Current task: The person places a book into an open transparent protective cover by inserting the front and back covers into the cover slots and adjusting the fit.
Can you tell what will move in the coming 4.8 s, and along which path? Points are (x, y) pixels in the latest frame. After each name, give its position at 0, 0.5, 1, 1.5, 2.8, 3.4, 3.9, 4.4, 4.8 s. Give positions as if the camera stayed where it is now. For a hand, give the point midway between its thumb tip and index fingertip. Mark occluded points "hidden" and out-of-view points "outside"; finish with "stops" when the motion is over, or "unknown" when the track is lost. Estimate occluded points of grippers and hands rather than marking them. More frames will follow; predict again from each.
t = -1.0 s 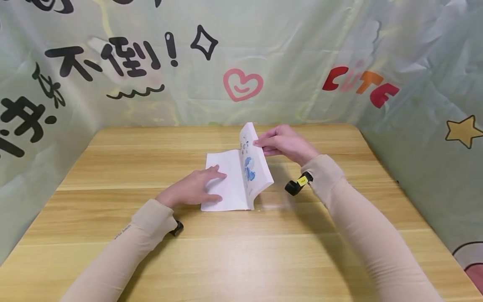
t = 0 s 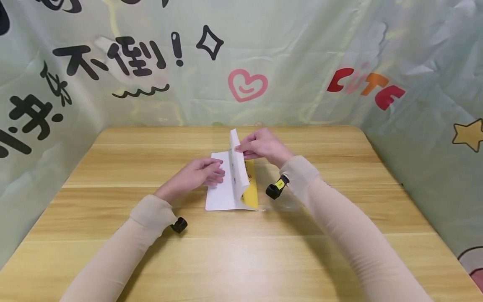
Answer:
transparent plastic book cover: (275, 200) (275, 200) (275, 200) (275, 200) (275, 200) (275, 200) (275, 200) (275, 200) (292, 187)
left hand: (225, 165) (224, 165) (225, 167) (225, 167) (221, 169) (210, 167) (245, 157) (258, 164) (257, 169)
right hand: (240, 151) (231, 155) (228, 158) (226, 158) (229, 152) (247, 147) (257, 150) (267, 163) (277, 177)

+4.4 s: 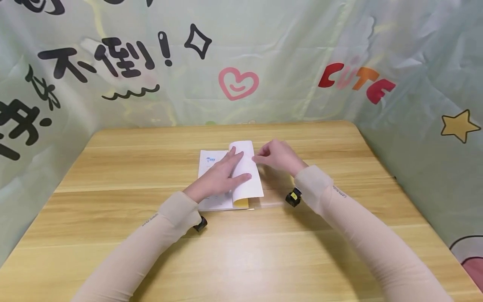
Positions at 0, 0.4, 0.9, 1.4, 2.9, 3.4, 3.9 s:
left hand: (250, 163) (249, 168) (247, 171) (249, 173) stops
right hand: (259, 161) (269, 175) (271, 177) (270, 178) (260, 171) stops

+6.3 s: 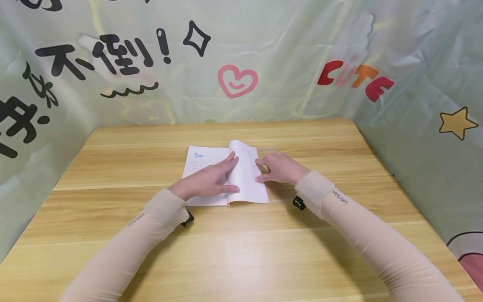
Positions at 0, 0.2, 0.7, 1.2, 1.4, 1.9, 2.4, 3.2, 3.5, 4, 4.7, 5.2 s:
yellow paperback book: (227, 174) (229, 175) (229, 175) (231, 175) (232, 175) (235, 176) (236, 176) (235, 176) (237, 176) (236, 175) (251, 173) (258, 172)
transparent plastic book cover: (274, 188) (277, 189) (277, 189) (278, 189) (279, 190) (280, 190) (276, 182) (273, 180) (274, 178) (273, 178) (279, 182) (281, 178)
right hand: (260, 171) (260, 171) (260, 171) (260, 171) (260, 171) (259, 172) (279, 159) (279, 159) (280, 164) (278, 162) (293, 154) (296, 150)

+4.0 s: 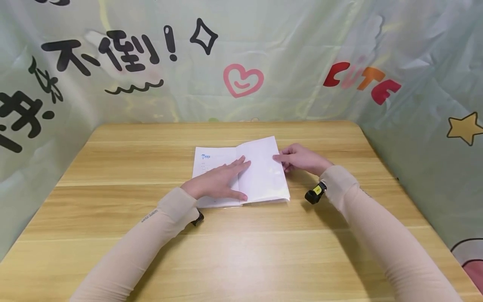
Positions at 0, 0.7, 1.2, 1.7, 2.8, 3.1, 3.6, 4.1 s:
yellow paperback book: (241, 174) (256, 173) (262, 172) (253, 173) (245, 176) (245, 176) (242, 174) (241, 171)
transparent plastic book cover: (278, 179) (284, 183) (286, 178) (275, 175) (249, 180) (246, 180) (242, 177) (242, 174)
left hand: (253, 180) (237, 172) (234, 176) (233, 176) (227, 156) (228, 156) (228, 168) (228, 166)
right hand: (282, 163) (299, 155) (301, 151) (282, 143) (249, 176) (248, 188) stops

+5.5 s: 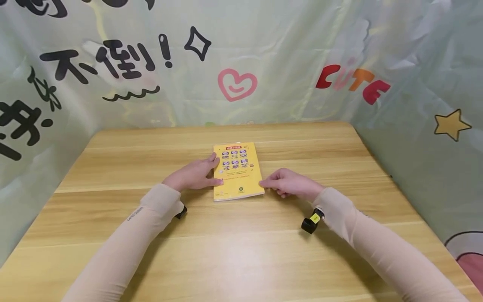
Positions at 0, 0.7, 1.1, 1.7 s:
left hand: (225, 170) (244, 155) (250, 147) unknown
right hand: (267, 188) (255, 194) (254, 195) unknown

